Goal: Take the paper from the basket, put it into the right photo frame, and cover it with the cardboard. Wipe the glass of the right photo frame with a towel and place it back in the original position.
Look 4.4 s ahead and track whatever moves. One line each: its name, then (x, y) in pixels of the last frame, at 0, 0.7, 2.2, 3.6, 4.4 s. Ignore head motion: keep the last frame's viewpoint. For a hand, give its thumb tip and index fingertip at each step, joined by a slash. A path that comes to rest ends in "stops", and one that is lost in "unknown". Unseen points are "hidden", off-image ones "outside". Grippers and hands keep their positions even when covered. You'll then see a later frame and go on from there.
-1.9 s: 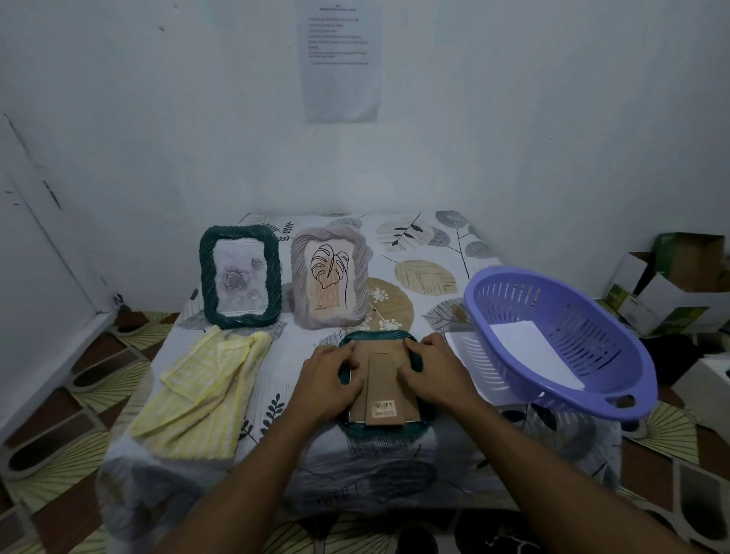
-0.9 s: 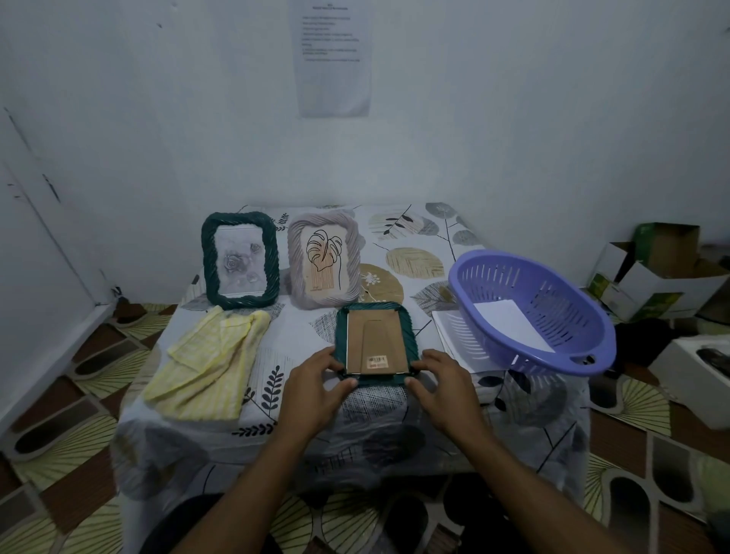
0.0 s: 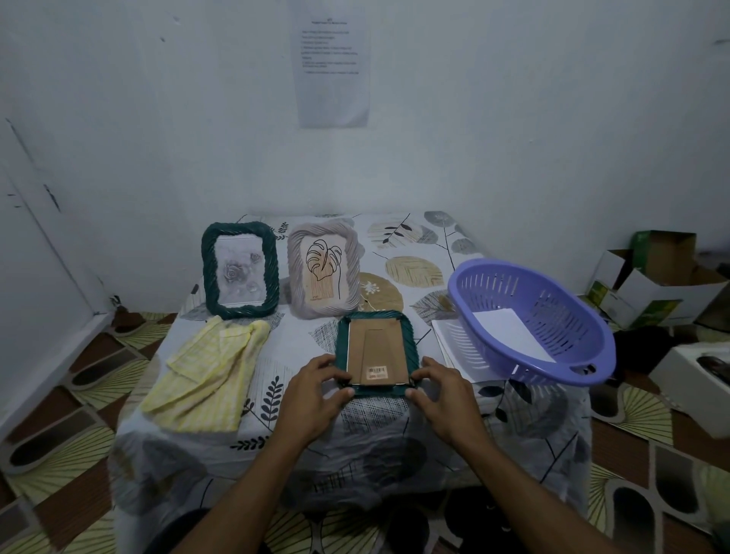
green photo frame with cat picture: (376, 354) (377, 353) (365, 329) (367, 343) (372, 340)
yellow striped towel: (210, 376) (210, 376) (210, 376) (273, 349) (304, 334)
left hand: (352, 389)/(349, 375) (353, 389)/(350, 376) (341, 321)/(351, 304) (360, 330)/(366, 300) (381, 329)/(385, 289)
right hand: (406, 393)/(409, 379) (406, 393)/(405, 378) (403, 310)/(396, 305) (394, 307)/(389, 304) (403, 303)/(389, 296)

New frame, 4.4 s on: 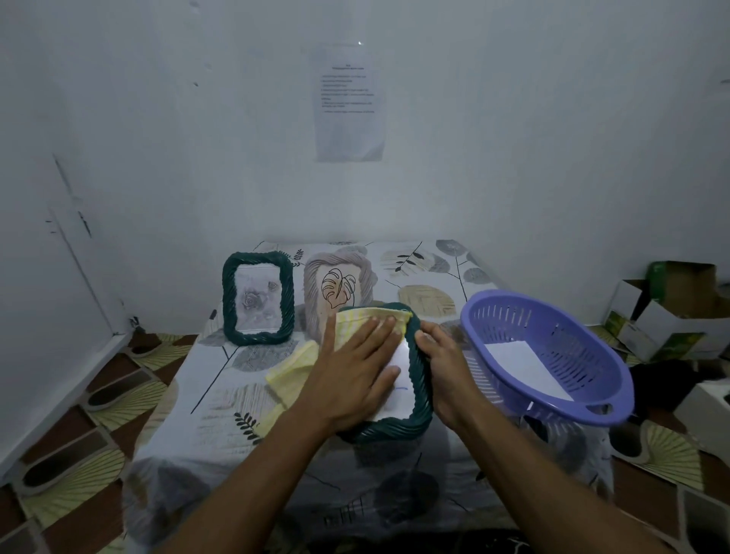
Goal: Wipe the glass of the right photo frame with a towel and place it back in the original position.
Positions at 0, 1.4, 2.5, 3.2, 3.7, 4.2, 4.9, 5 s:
green photo frame with cat picture: (386, 371) (396, 337) (399, 346) (389, 350) (394, 351) (397, 363) (406, 340) (408, 339)
yellow striped towel: (319, 366) (336, 365) (333, 394) (331, 381) (341, 369) (342, 383) (326, 409) (323, 414)
left hand: (395, 362)/(399, 322) (407, 383)/(410, 346) (379, 389)/(375, 350) (392, 375)/(386, 324) (416, 388)/(416, 336) (405, 393)/(408, 348) (394, 424)/(385, 369) (381, 415)/(370, 359)
right hand: (416, 335)/(403, 328) (436, 310)/(425, 303) (436, 316)/(424, 311) (423, 314)/(412, 309) (431, 315)/(417, 308) (433, 330)/(419, 321) (446, 312)/(439, 304) (447, 311)/(442, 303)

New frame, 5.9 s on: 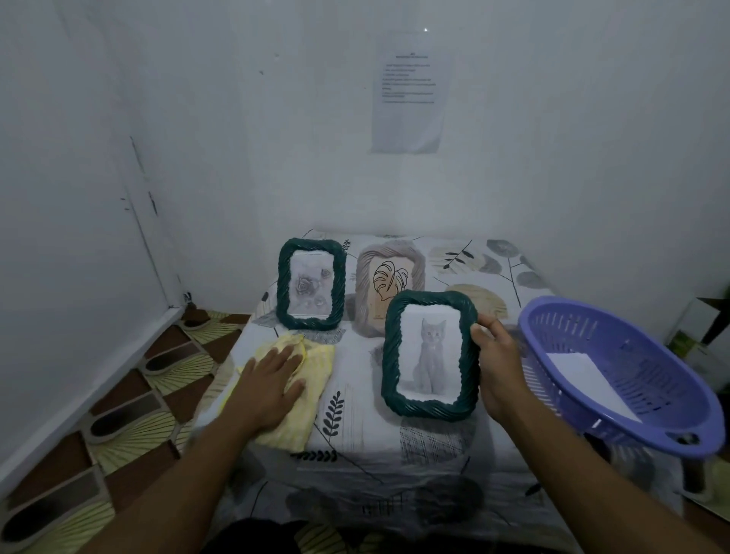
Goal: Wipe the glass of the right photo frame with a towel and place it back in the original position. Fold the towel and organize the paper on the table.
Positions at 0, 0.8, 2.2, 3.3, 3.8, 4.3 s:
green photo frame with cat picture: (430, 354) (464, 304) (469, 298) stops
yellow striped towel: (279, 388) (283, 380) (283, 380) (279, 395) (290, 396) (348, 391)
left hand: (301, 380)/(297, 354) (424, 282)/(442, 290) (426, 374)/(424, 351) (293, 391)/(282, 372) (308, 394)/(317, 381) (363, 362)/(362, 335)
right hand: (471, 326)/(463, 318) (504, 269)/(493, 277) (502, 256)/(503, 261) (427, 394)/(428, 370) (400, 397)/(398, 375) (400, 371)/(397, 370)

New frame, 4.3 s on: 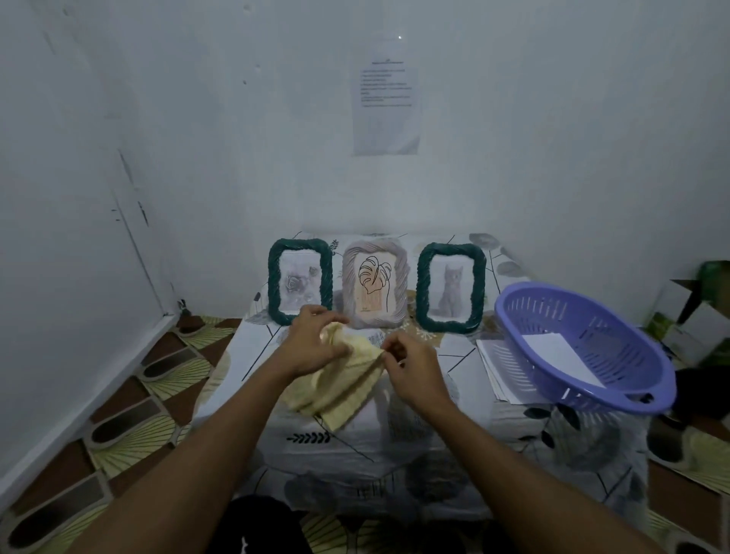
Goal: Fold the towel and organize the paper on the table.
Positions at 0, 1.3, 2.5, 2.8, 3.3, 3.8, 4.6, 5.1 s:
yellow striped towel: (336, 375) (383, 348) (417, 299) (415, 324) (410, 334) (382, 342) (396, 322) (397, 370)
left hand: (349, 348)/(348, 324) (357, 269)/(362, 272) (337, 253)/(334, 256) (363, 250)/(360, 250) (414, 279)/(412, 262) (394, 302)/(401, 283) (365, 276)/(364, 272) (368, 363)/(363, 362)
right hand: (384, 355)/(381, 353) (419, 340)/(418, 337) (487, 249)/(486, 260) (450, 252)/(455, 262) (428, 267)/(411, 271) (424, 299)/(418, 249) (433, 272)/(431, 271) (430, 361)/(435, 359)

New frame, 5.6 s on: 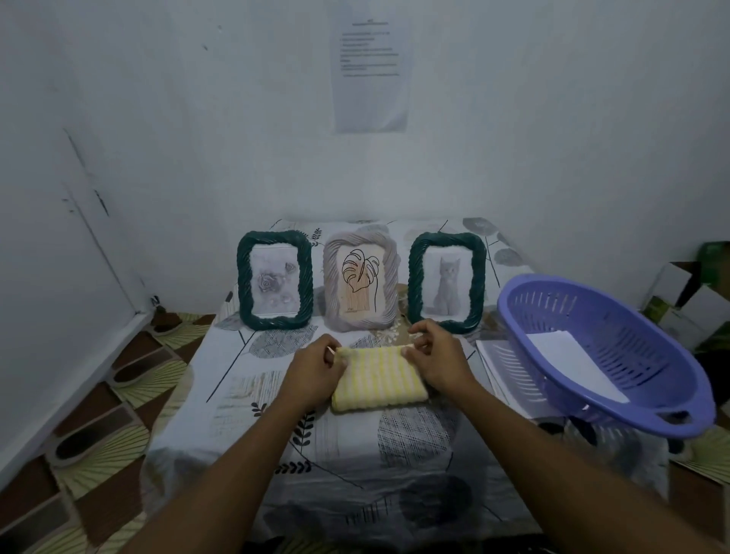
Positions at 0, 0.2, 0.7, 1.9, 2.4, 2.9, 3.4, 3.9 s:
yellow striped towel: (379, 378) (376, 382) (371, 387) (241, 378) (230, 378) stops
stack of white papers: (513, 379) (513, 379) (513, 379) (513, 379) (513, 379) (513, 379) (525, 373) (476, 357)
purple plastic basket: (602, 354) (602, 354) (602, 354) (602, 354) (602, 354) (599, 348) (610, 348) (588, 343)
left hand: (342, 358)/(342, 351) (343, 365)/(352, 340) (368, 384)/(339, 351) (227, 377)/(234, 352) (361, 372)/(361, 346) (482, 379)/(457, 355) (508, 372)/(491, 346) (457, 355)/(445, 323)
right hand: (403, 350)/(408, 335) (398, 358)/(406, 341) (398, 379)/(407, 356) (266, 371)/(262, 361) (427, 342)/(421, 322) (553, 375)/(548, 336) (568, 363)/(563, 326) (537, 363)/(540, 349)

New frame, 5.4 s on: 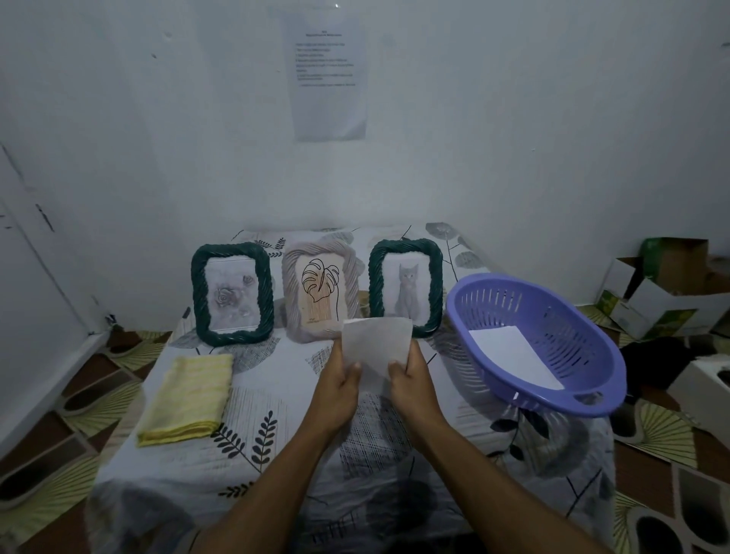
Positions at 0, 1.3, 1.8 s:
stack of white papers: (376, 352) (509, 355) (506, 356)
left hand: (359, 357)/(358, 328) (468, 336)/(474, 313) (467, 336)/(465, 310)
right hand: (395, 360)/(391, 336) (530, 351)/(537, 345) (523, 350)/(528, 342)

